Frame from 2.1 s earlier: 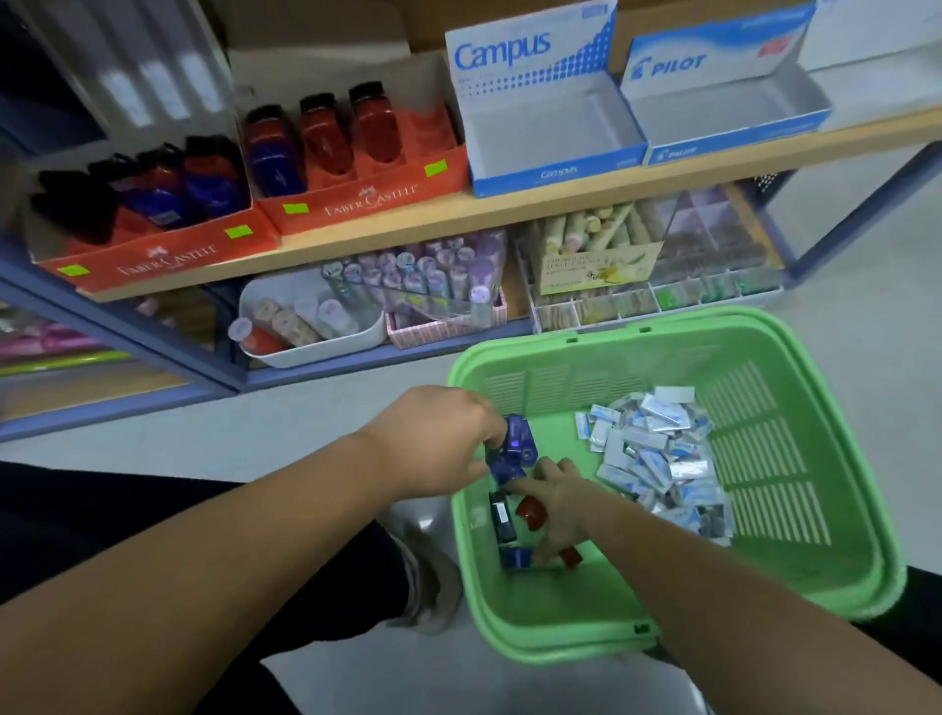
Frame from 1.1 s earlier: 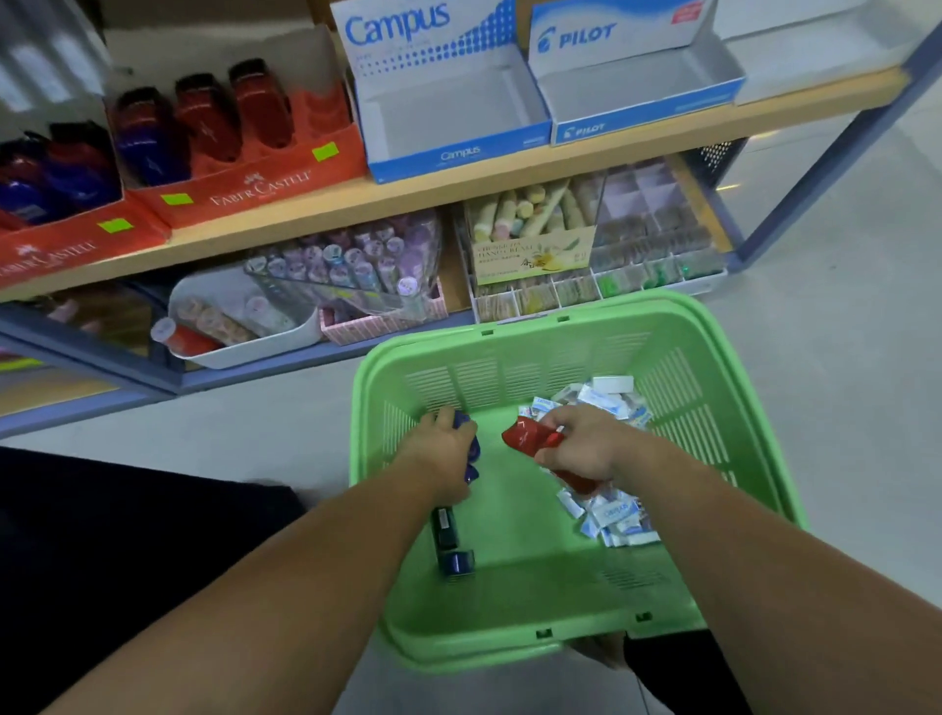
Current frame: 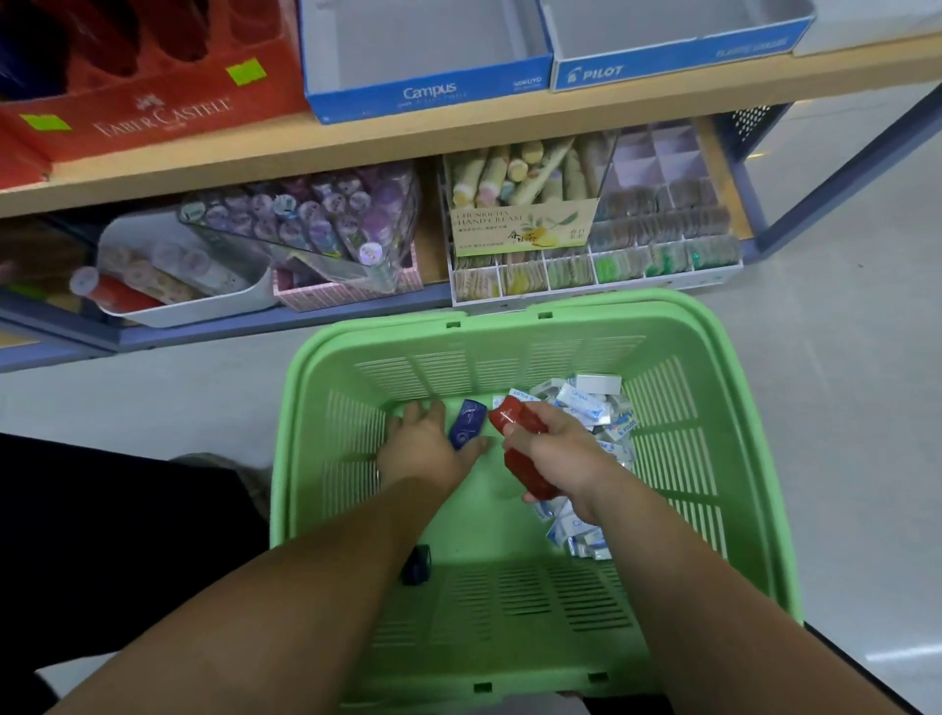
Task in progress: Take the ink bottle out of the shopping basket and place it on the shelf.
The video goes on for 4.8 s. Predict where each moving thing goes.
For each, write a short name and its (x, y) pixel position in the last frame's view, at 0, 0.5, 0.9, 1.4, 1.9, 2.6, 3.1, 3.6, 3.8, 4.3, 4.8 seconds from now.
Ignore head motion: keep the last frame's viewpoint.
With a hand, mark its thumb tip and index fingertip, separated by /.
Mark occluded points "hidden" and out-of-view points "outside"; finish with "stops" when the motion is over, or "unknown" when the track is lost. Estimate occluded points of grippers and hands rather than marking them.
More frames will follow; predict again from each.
rounded red ink bottle: (514, 417) (528, 395) (483, 363) (161, 106) outside outside outside outside outside outside outside
flat red ink bottle: (530, 472) (540, 448) (504, 422) (182, 265) (5, 124) outside outside hidden hidden hidden (206, 55)
blue ink bottle: (468, 423) (479, 417) (443, 381) (113, 169) outside outside outside (39, 39) (30, 25) stops
blue ink bottle: hidden hidden hidden (160, 264) (33, 59) outside outside outside outside outside outside
left hand: (486, 439)/(437, 406) (473, 436)/(463, 438) (456, 412)/(432, 415) (34, 165)/(54, 103) outside outside outside outside outside outside outside
right hand: (506, 425)/(507, 409) (518, 405)/(517, 393) (461, 376)/(465, 362) (80, 110)/(146, 118) outside outside outside outside outside outside outside

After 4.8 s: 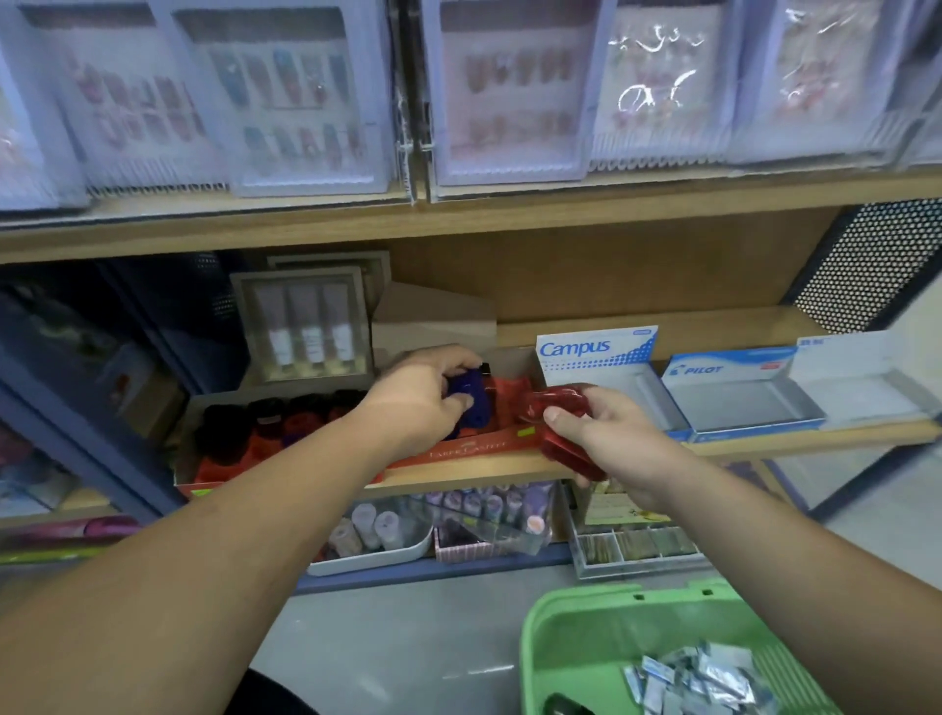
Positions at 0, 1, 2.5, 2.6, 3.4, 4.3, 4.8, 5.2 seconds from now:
green shopping basket: (670, 656) (670, 656) (670, 656) (670, 656) (670, 656) (670, 656) outside outside
rounded red ink bottle: (556, 404) (378, 410) hidden hidden (269, 428) stops
flat red ink bottle: (574, 456) (436, 483) (280, 437) (291, 442) (526, 384) stops
left hand: (468, 393)/(483, 363) (363, 410)/(349, 389) (269, 467)/(277, 438) (279, 472)/(285, 433) (433, 407)/(442, 377) (618, 686)/(615, 642) outside/(602, 694) outside/(600, 709)
right hand: (546, 409)/(542, 405) (402, 429)/(400, 416) (271, 451)/(288, 412) (286, 439)/(295, 415) (532, 379)/(531, 365) outside/(634, 698) outside/(550, 691) outside

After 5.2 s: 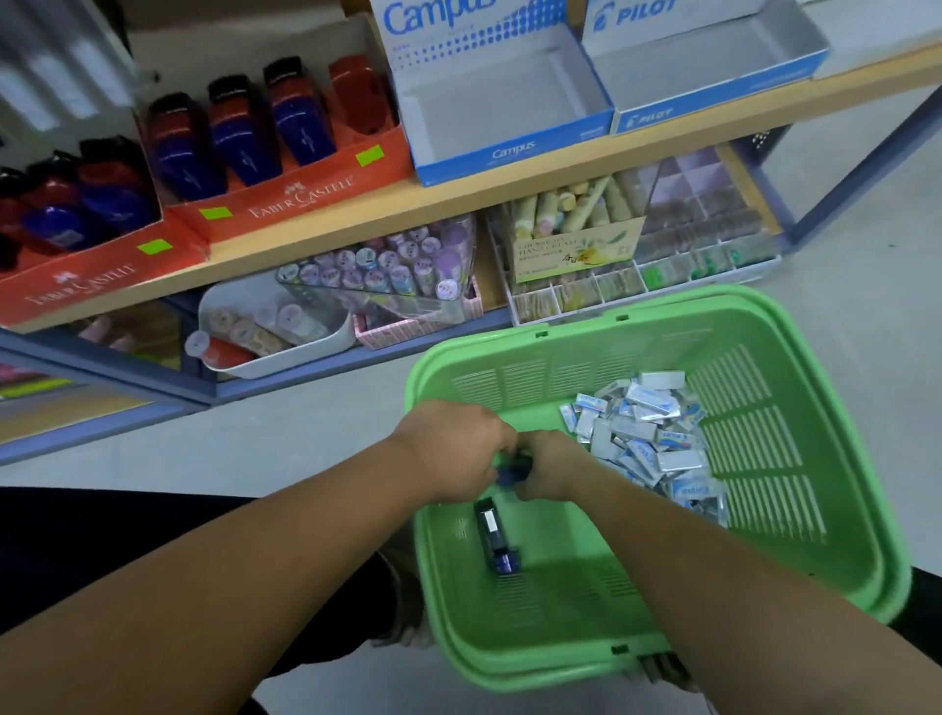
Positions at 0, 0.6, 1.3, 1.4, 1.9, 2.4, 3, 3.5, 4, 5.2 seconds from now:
green shopping basket: (648, 484) (381, 410) stops
rounded blue ink bottle: (509, 473) (456, 339) (149, 263) (99, 263) (11, 243) (8, 244) (8, 244) (8, 244) (8, 244) hidden
rounded black ink bottle: (518, 463) (533, 360) (6, 149) outside outside outside outside outside outside hidden
flat blue ink bottle: (505, 562) (505, 562) (505, 562) (505, 562) (505, 562) (505, 562) (505, 562) (505, 562) (505, 562) (590, 481)
left hand: (496, 463)/(508, 445) (465, 336)/(459, 335) (110, 270)/(107, 238) (58, 272)/(47, 231) outside outside outside outside (356, 397)/(355, 370) (520, 544)/(504, 523)
right hand: (517, 489)/(511, 461) (518, 306)/(509, 359) (101, 198)/(154, 146) (63, 192)/(125, 148) (49, 193)/(21, 146) outside outside outside (400, 419)/(412, 373) (594, 485)/(597, 473)

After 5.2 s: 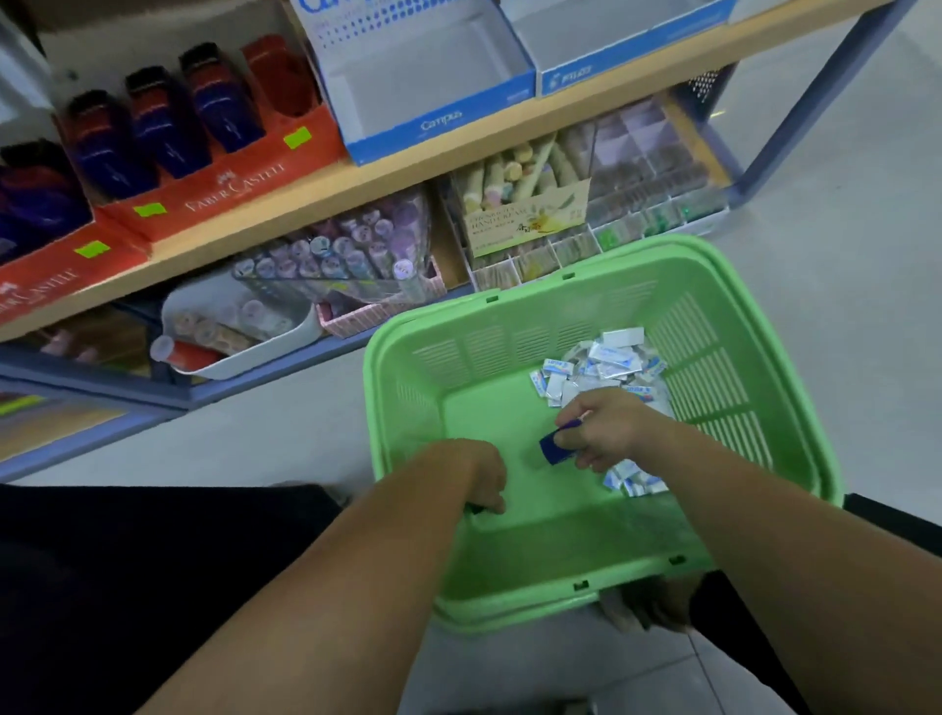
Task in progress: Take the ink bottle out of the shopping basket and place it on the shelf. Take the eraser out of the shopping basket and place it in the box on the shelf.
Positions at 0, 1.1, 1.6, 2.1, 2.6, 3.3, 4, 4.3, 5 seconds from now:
flat blue ink bottle: (561, 442) (482, 167) (254, 67) (161, 8) outside (278, 83) (282, 89) stops
flat black ink bottle: (477, 507) (368, 263) (170, 112) (110, 75) (141, 4) outside (242, 3) (263, 32) hidden
left hand: (499, 509)/(484, 492) (385, 283)/(398, 277) (183, 91)/(189, 133) (89, 97)/(71, 56) (117, 9)/outside outside (222, 7)/outside (240, 3)/(237, 7) (322, 55)/(316, 46)
right hand: (563, 445)/(565, 433) (492, 184)/(484, 146) (285, 84)/(329, 78) (205, 35)/(244, 35) (267, 8)/(304, 10) (292, 86)/(273, 50) (316, 60)/(334, 41) (314, 65)/(331, 48) (418, 220)/(426, 188)

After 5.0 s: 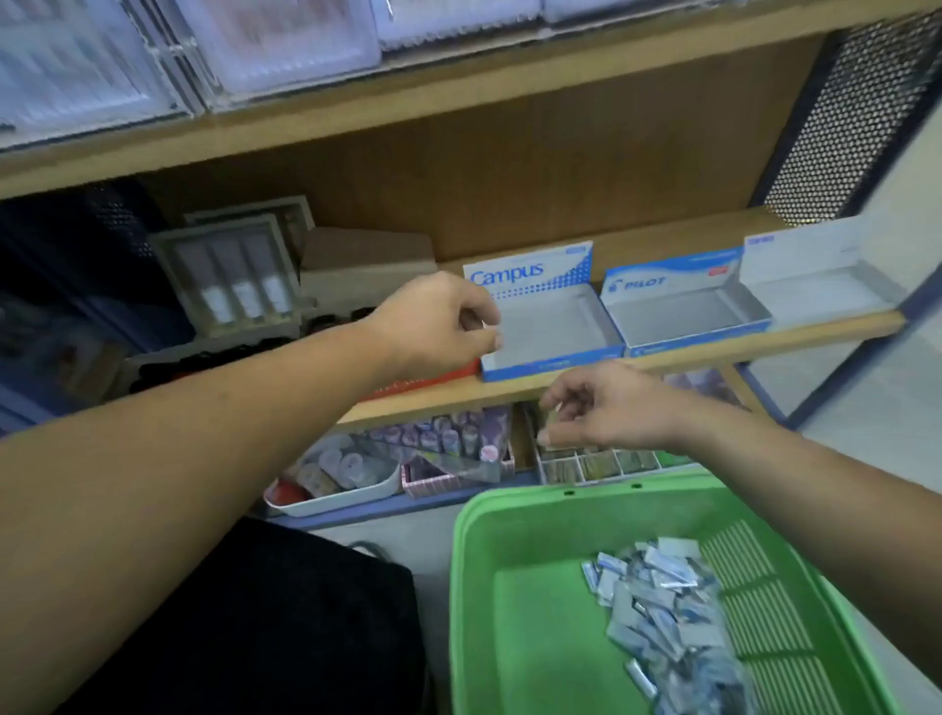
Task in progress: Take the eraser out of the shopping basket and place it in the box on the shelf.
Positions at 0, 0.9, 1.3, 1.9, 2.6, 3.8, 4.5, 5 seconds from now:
white eraser: hidden hidden hidden hidden (638, 582) (638, 384) (610, 379) (602, 377)
white eraser: hidden hidden hidden hidden hidden (697, 406) (657, 358) (648, 348)
blue and white eraser: hidden hidden hidden hidden (667, 547) (675, 361) (677, 306) (694, 318)
bunch of white erasers: hidden hidden hidden hidden hidden (733, 371) (721, 318) (727, 326)
left hand: (503, 337)/(496, 327) (671, 615)/(649, 573) (657, 599)/(637, 556) (676, 585)/(653, 557) (641, 590)/(634, 584) (654, 364)/(686, 371) (633, 362)/(628, 359) (640, 373)/(637, 333)
right hand: (539, 442)/(545, 417) (667, 607)/(656, 538) (654, 606)/(646, 543) (656, 607)/(658, 556) (676, 584)/(669, 565) (690, 400)/(664, 386) (664, 334)/(660, 332) (668, 348)/(687, 330)

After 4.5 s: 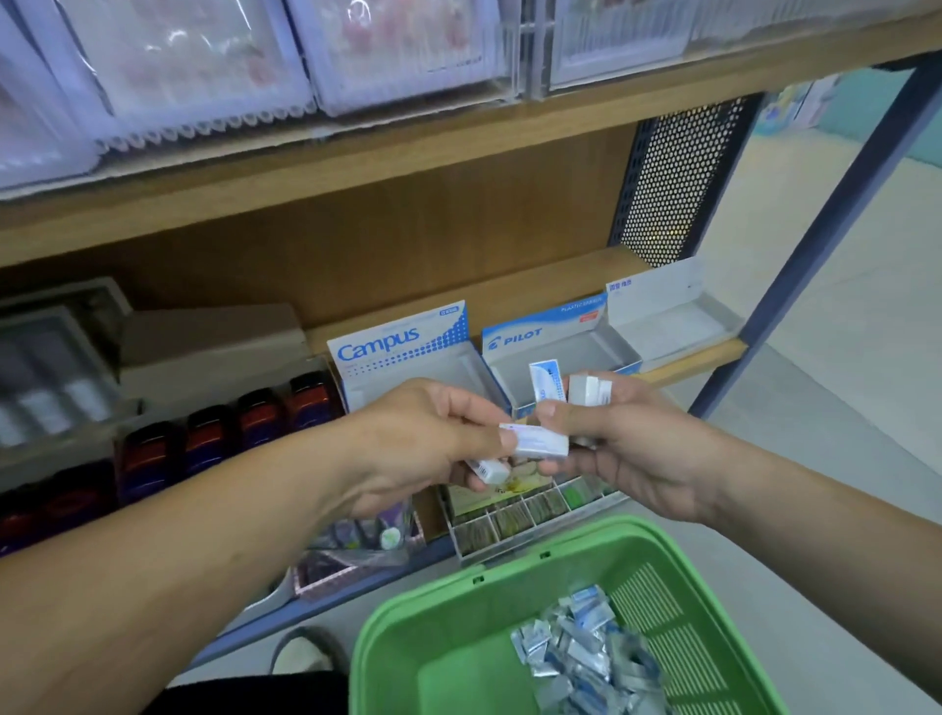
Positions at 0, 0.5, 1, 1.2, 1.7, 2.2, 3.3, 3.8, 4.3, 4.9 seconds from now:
white eraser: (490, 470) (483, 472) (481, 469) (517, 456) (661, 360) (649, 365) (682, 309) (711, 339) stops
white eraser: (534, 441) (526, 430) (532, 430) (556, 404) (688, 330) hidden hidden hidden hidden (686, 347)
blue and white eraser: (546, 382) (566, 391) (567, 380) (619, 364) (729, 342) (707, 328) (727, 328) (733, 348) (671, 336) (492, 354)
bunch of white erasers: (589, 392) (597, 397) (607, 396) (662, 375) (768, 350) (742, 339) (759, 342) (772, 363) (726, 338) (548, 353)
left hand: (510, 450)/(507, 442) (518, 463)/(512, 415) (514, 446)/(504, 417) (543, 426)/(525, 399) (659, 346)/(647, 330) (651, 352)/(653, 353) (669, 313)/(662, 296) (704, 334)/(690, 330) (682, 327)/(671, 320) (497, 362)/(494, 342)
right hand: (537, 415)/(535, 409) (545, 425)/(560, 404) (561, 411)/(564, 399) (617, 394)/(616, 392) (734, 358)/(737, 352) (706, 344)/(708, 337) (719, 341)/(719, 342) (736, 360)/(730, 356) (679, 351)/(682, 339) (530, 363)/(520, 349)

